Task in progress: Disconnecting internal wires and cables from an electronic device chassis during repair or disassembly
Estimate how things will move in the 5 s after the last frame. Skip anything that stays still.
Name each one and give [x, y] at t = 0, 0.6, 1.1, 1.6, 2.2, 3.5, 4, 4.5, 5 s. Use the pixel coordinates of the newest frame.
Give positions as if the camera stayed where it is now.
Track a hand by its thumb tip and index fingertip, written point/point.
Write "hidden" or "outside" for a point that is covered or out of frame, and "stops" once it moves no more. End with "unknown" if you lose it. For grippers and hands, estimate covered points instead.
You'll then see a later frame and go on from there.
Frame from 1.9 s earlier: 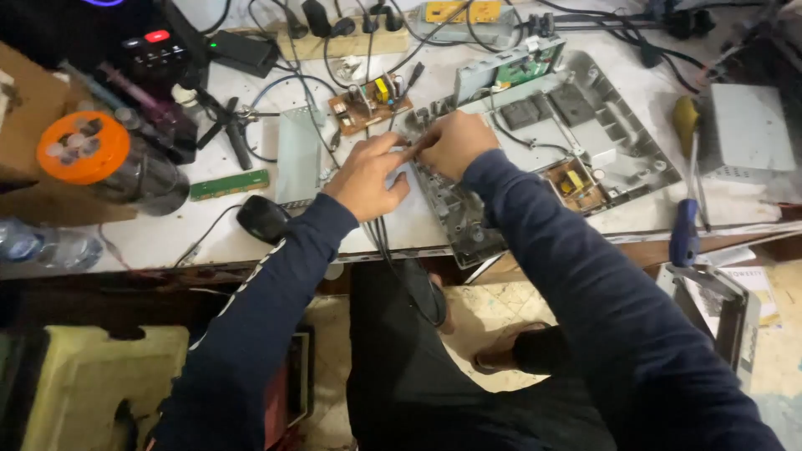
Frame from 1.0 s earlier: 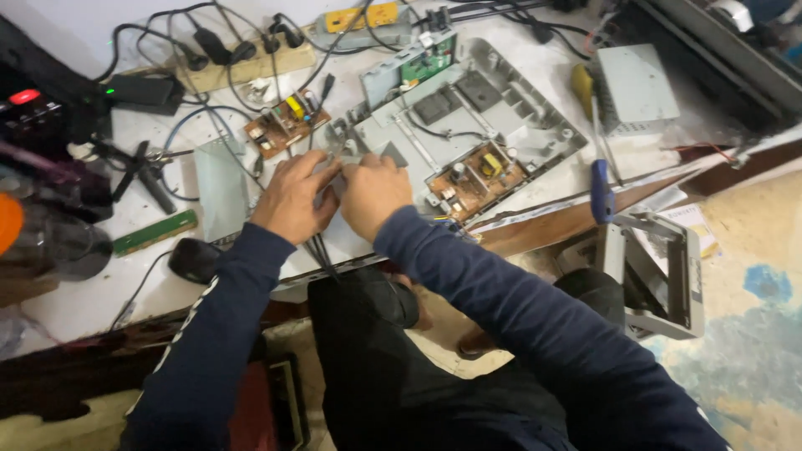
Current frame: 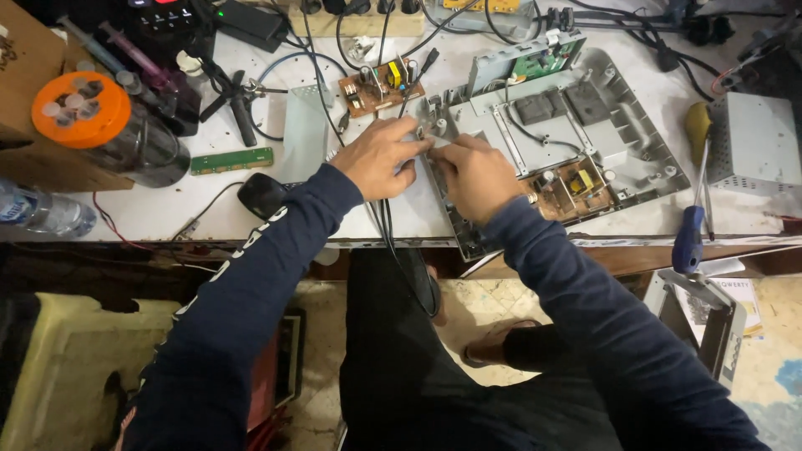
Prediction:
wire harness with power socket, ferrite core and white connector: [437, 160] hidden hidden [431, 160] [443, 172] [452, 170] [457, 176] [454, 178] hidden
left hand: [411, 165]/[422, 153] [419, 163]/[419, 155] [423, 157]/[412, 156] [419, 157]/[419, 152] [423, 146]/[421, 142] [412, 123]/[409, 128] [424, 130]/[416, 138] [422, 127]/[419, 135] [415, 147]/[422, 143]
right hand: [445, 163]/[434, 159] [435, 164]/[439, 165] [429, 162]/[432, 159] [439, 154]/[437, 150] [435, 156]/[449, 160] [440, 160]/[440, 152] [435, 164]/[437, 161] [430, 162]/[438, 160] [432, 153]/[454, 158]

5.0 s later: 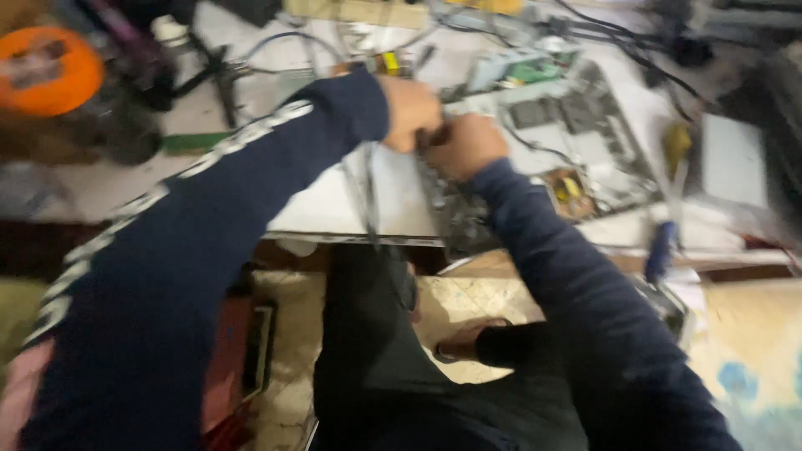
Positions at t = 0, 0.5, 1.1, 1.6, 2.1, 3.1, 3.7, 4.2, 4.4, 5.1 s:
wire harness with power socket, ferrite core and white connector: hidden hidden [444, 185] [454, 204] [468, 217] stops
left hand: [407, 139]/[414, 136] [405, 144]/[407, 146] [417, 150]/[407, 147] [415, 148]/[406, 150] [464, 263]/[464, 220] [484, 269]/[472, 225] [478, 352]/[501, 332] [498, 350]/[488, 361] [504, 350]/[474, 356] [502, 354]/[476, 357]
right hand: [425, 147]/[446, 154] [434, 173]/[430, 163] [452, 196]/[453, 179] [480, 185]/[474, 173] [514, 206]/[510, 194] [446, 371]/[461, 388] [456, 351]/[457, 355] [462, 347]/[457, 345] [462, 343]/[458, 342] [485, 337]/[481, 338]

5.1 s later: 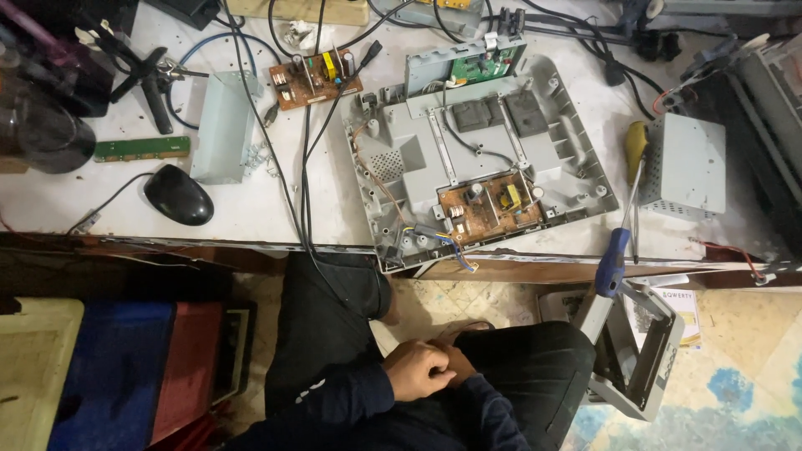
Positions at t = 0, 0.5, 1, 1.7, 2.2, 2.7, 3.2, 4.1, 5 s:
wire harness with power socket, ferrite core and white connector: [416, 228] [416, 228] [416, 228] [411, 228] [406, 236] [405, 235] [393, 229] [421, 224] [427, 227]
left hand: [453, 372]/[424, 376] [448, 360]/[462, 341] [396, 288]/[383, 256] [371, 243]/[355, 264] [394, 271]/[367, 290] [367, 264]/[345, 289] [360, 271]/[331, 278] [403, 277]/[373, 279] [372, 300]/[359, 273]
right hand: [449, 348]/[447, 349] [435, 335]/[433, 339] [417, 356]/[415, 354] [415, 356]/[414, 356] [414, 352]/[408, 354] [428, 282]/[459, 232] [419, 230]/[416, 228] [444, 217]/[444, 213] [389, 277]/[396, 258]

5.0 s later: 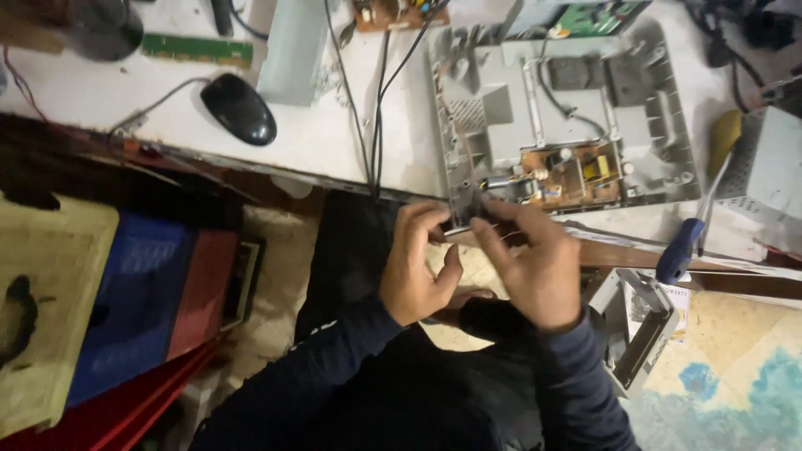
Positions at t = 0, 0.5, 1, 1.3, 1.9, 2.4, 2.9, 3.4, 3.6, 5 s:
left hand: [452, 247]/[449, 216] [455, 233]/[449, 209] [453, 231]/[448, 215] [453, 229]/[446, 214] [450, 231]/[448, 215] [444, 223]/[447, 204] [460, 202]/[465, 184] [459, 206]/[475, 157] [462, 205]/[476, 174] [468, 208]/[480, 185]
right hand: [476, 226]/[487, 206] [467, 226]/[473, 210] [478, 219]/[462, 223] [490, 221]/[472, 220] [488, 218]/[474, 221] [517, 191]/[512, 171] [503, 187]/[491, 169] [499, 189]/[499, 170] [495, 179]/[497, 168] [513, 190]/[523, 181]

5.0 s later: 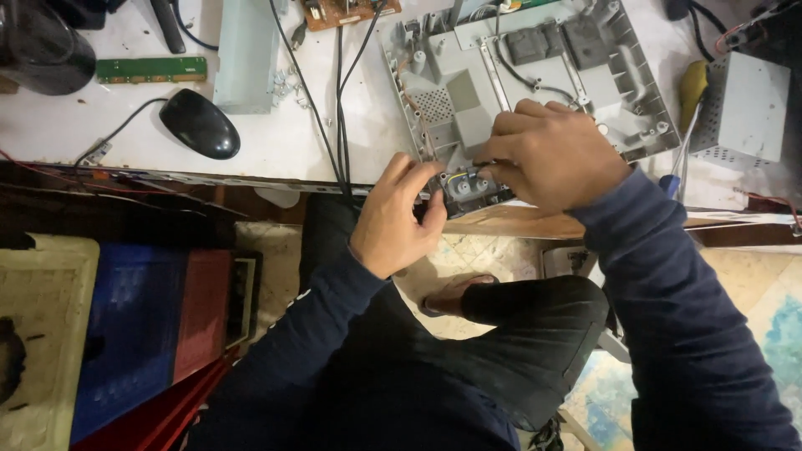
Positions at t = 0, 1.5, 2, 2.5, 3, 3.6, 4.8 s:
wire harness with power socket, ferrite core and white connector: [459, 173] [468, 168] [470, 169] [470, 166] [467, 167] [475, 164] [499, 172]
left hand: [436, 193]/[444, 168] [456, 176]/[449, 175] [453, 179]/[448, 177] [454, 177]/[450, 181] [455, 177]/[447, 179] [462, 188]/[444, 197] [481, 174]/[480, 165]
right hand: [480, 170]/[489, 159] [481, 166]/[490, 160] [487, 170]/[492, 156] [481, 171]/[486, 149] [482, 169]/[491, 166] [479, 165]/[481, 151] [522, 186]/[533, 179]

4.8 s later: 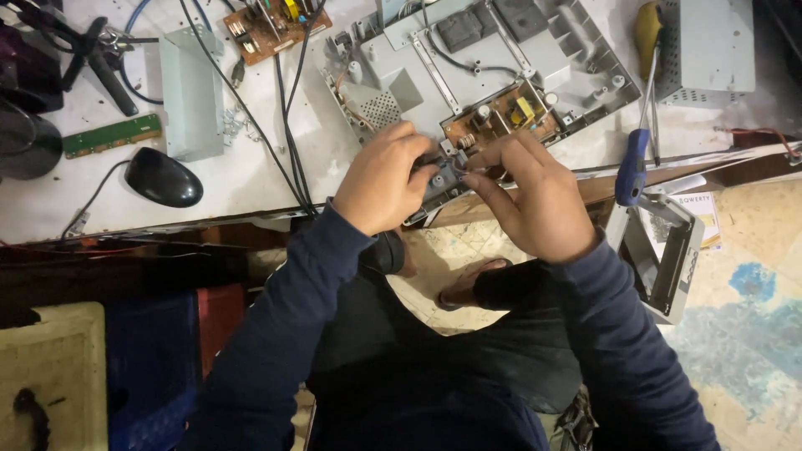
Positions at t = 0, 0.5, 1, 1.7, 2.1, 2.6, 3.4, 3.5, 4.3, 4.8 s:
left hand: [432, 170]/[429, 162] [430, 164]/[425, 162] [431, 168]/[423, 163] [429, 170]/[423, 163] [427, 171]/[428, 162] [429, 168]/[424, 164] [431, 159]/[431, 151] [435, 161]/[438, 154] [449, 159]/[457, 148] [451, 162]/[442, 150]
right hand: [468, 175]/[476, 167] [452, 138]/[459, 131] [449, 143]/[456, 138] [454, 138]/[456, 133] [440, 138]/[449, 131] [449, 137]/[449, 130] [490, 179]/[485, 165] [479, 177]/[483, 165] [455, 146]/[465, 131] [516, 153]/[521, 144]

